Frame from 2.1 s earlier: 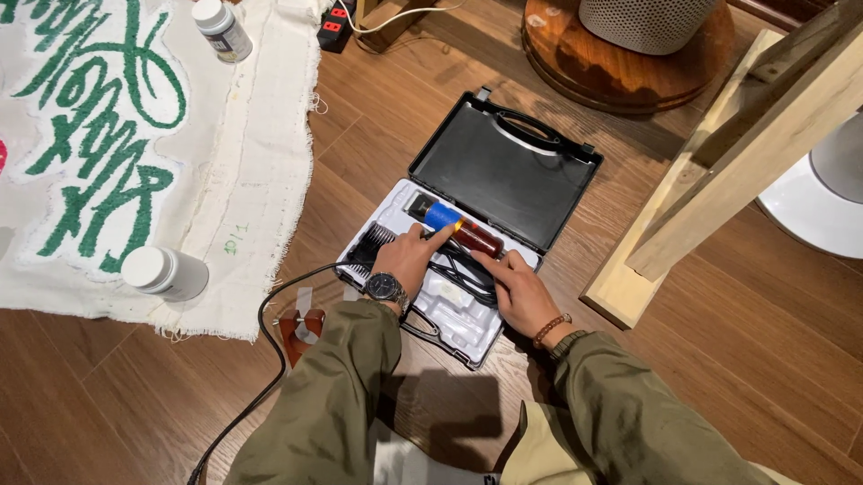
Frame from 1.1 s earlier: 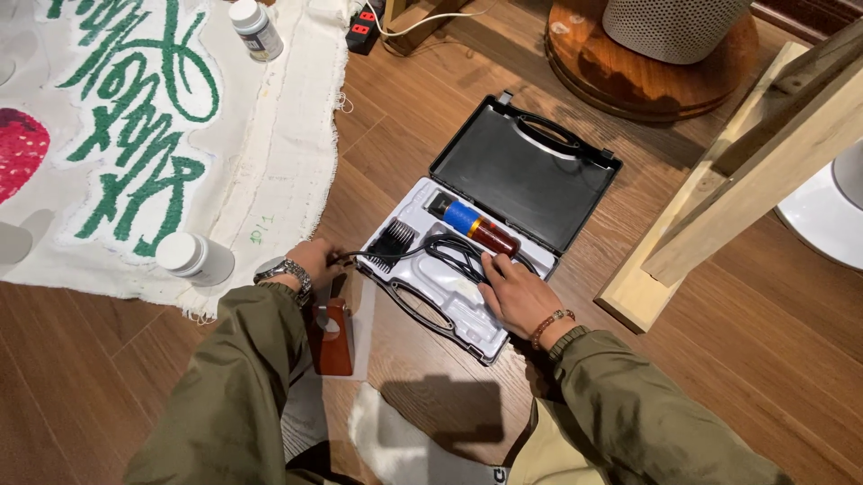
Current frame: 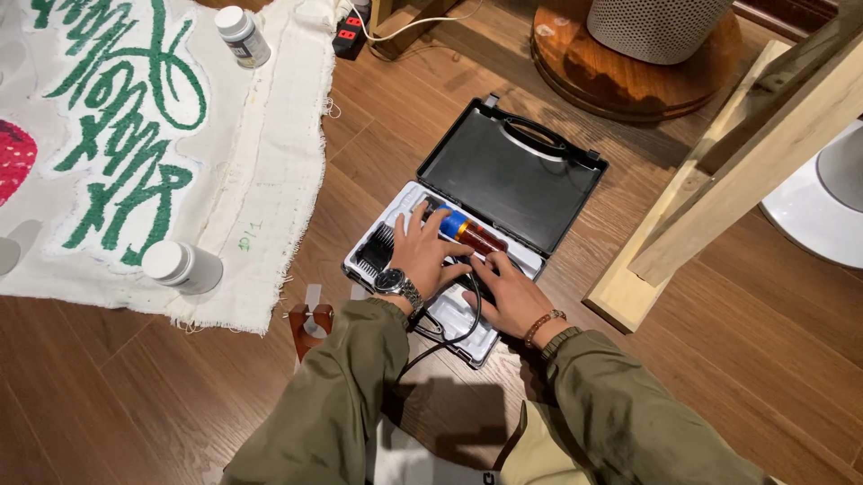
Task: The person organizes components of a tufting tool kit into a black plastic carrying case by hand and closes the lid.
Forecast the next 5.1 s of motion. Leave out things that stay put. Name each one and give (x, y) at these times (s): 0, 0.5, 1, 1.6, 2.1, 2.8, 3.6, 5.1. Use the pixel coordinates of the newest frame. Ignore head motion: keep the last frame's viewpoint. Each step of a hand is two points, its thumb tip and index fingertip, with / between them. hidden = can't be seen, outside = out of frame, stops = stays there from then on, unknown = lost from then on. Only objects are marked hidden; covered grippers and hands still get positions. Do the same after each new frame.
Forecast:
left hand: (471, 270)/(471, 250) (436, 274)/(449, 242) (427, 268)/(439, 264) (424, 270)/(442, 255) (447, 273)/(443, 255) (441, 289)/(445, 253) (425, 280)/(440, 260) (420, 272)/(440, 254)
right hand: (467, 297)/(474, 262) (486, 284)/(471, 268) (495, 289)/(479, 271) (493, 329)/(490, 290) (495, 291)/(504, 302) (487, 261)/(490, 248) (369, 409)/(354, 400) (489, 358)/(492, 306)

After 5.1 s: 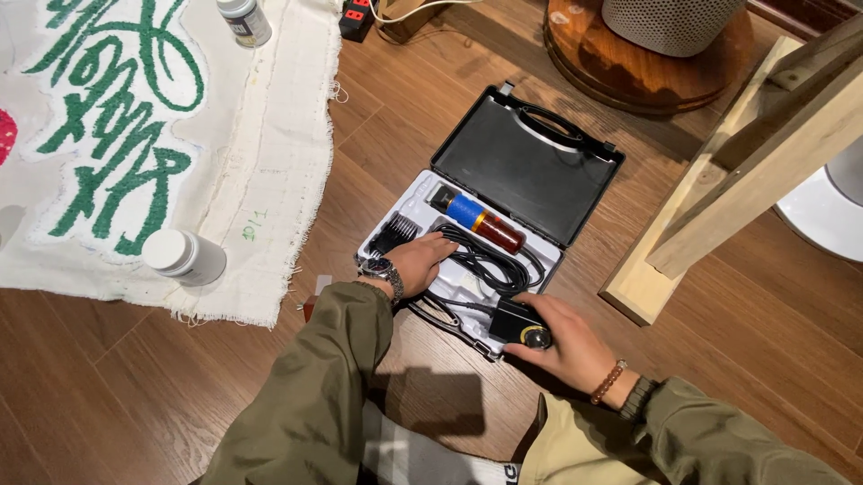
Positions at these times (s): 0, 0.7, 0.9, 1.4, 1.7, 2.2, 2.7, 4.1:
black power adapter with dial: (519, 325) (471, 323) (470, 319) (476, 314) (480, 314) (481, 314) (473, 312) (491, 316)
left hand: (434, 262)/(454, 244) (429, 254)/(450, 245) (427, 251)/(446, 243) (432, 240)/(458, 231) (437, 237)/(464, 227) (423, 255)/(447, 224) (427, 285)/(432, 232) (418, 267)/(443, 227)
right hand: (510, 350)/(513, 297) (484, 351)/(471, 311) (480, 343)/(474, 307) (478, 333)/(482, 300) (480, 336)/(503, 285) (483, 339)/(501, 293) (488, 326)/(513, 310) (504, 296)/(515, 246)

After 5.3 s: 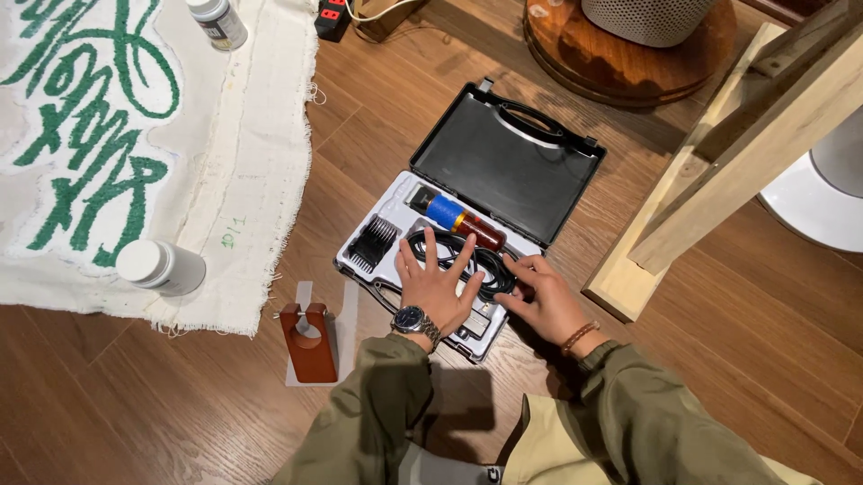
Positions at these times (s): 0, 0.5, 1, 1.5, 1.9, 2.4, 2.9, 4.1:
black plastic carrying case: (472, 222) (472, 222) (472, 222) (478, 215) (448, 233) (436, 263) (441, 258) (451, 230)
wooden trimmer guide with clear base: (310, 345) (310, 345) (310, 345) (310, 345) (310, 345) (310, 345) (310, 345) (283, 385)
left hand: (483, 273)/(470, 233) (487, 298)/(477, 248) (483, 298)/(476, 246) (478, 299)/(473, 245) (473, 291)/(468, 256) (423, 332)/(393, 297) (341, 297)/(363, 254) (293, 347)/(297, 327)
right hand: (501, 299)/(502, 260) (513, 291)/(505, 265) (533, 253)/(533, 239) (572, 193)/(579, 190) (527, 231)/(533, 191) (465, 366)/(450, 304) (442, 368)/(435, 314) (478, 317)/(473, 272)

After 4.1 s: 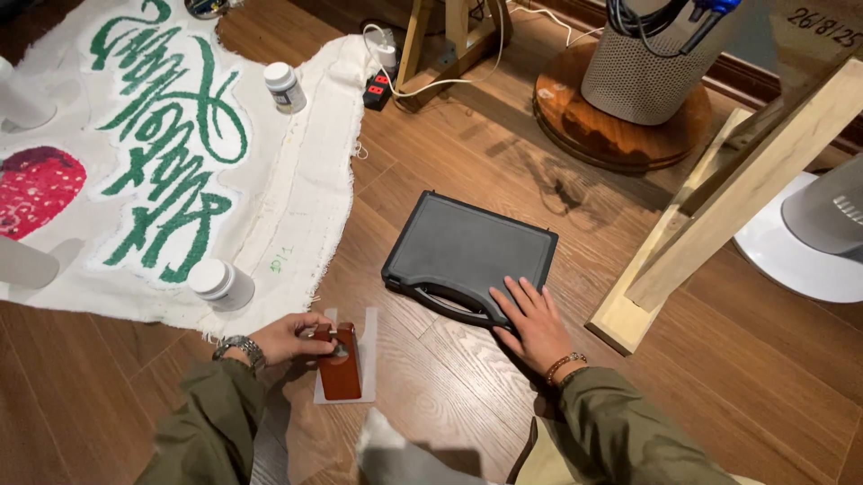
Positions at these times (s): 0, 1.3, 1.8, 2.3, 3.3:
black plastic carrying case: (471, 257) (588, 201) (588, 201) (588, 201) hidden
wooden trimmer guide with clear base: (340, 361) (578, 213) (620, 168) (613, 192) hidden
left hand: (335, 348)/(338, 333) (548, 201)/(539, 198) (446, 235)/(439, 230) (244, 318)/(258, 330) outside/(4, 264)
right hand: (495, 330)/(490, 290) (545, 251)/(577, 209) (603, 200)/(631, 163) (460, 222)/(460, 173) (186, 156)/(179, 145)

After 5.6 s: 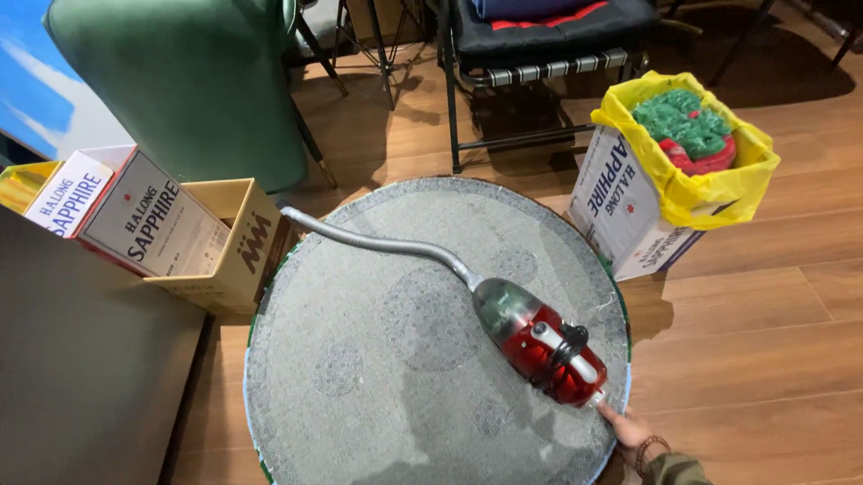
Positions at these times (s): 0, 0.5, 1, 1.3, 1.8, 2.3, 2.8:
box with yellow bag of yarn scraps: (667, 175) (667, 175) (663, 171) (634, 174) (451, 176) (192, 255) (191, 261)
right hand: (600, 406)/(597, 403) (604, 417)/(598, 421) (715, 206)/(703, 213) (690, 221)/(685, 219) (513, 239)/(513, 233) (225, 330)/(228, 323) (206, 329)/(226, 324)

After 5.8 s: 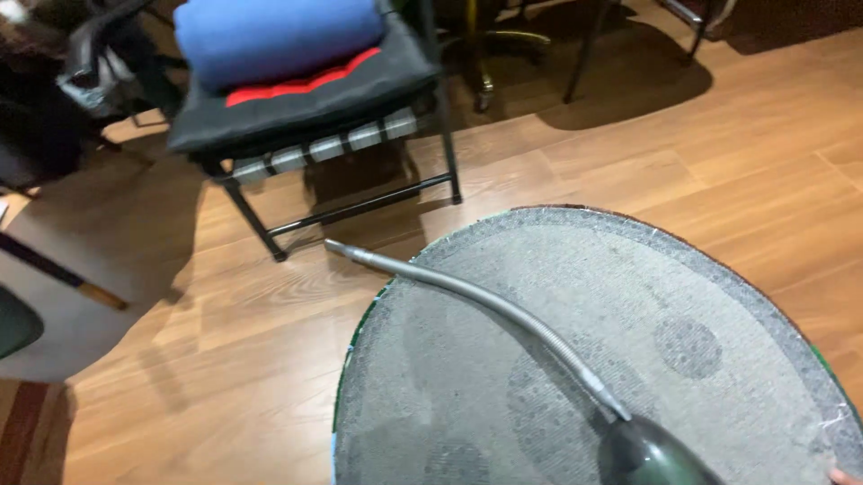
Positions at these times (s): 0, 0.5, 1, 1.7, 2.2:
round rug with grey backing: hidden hidden (625, 394) (608, 322) (616, 341)
red handheld vacuum with hose: (647, 451) (647, 451) (647, 451) (647, 451) (759, 458)

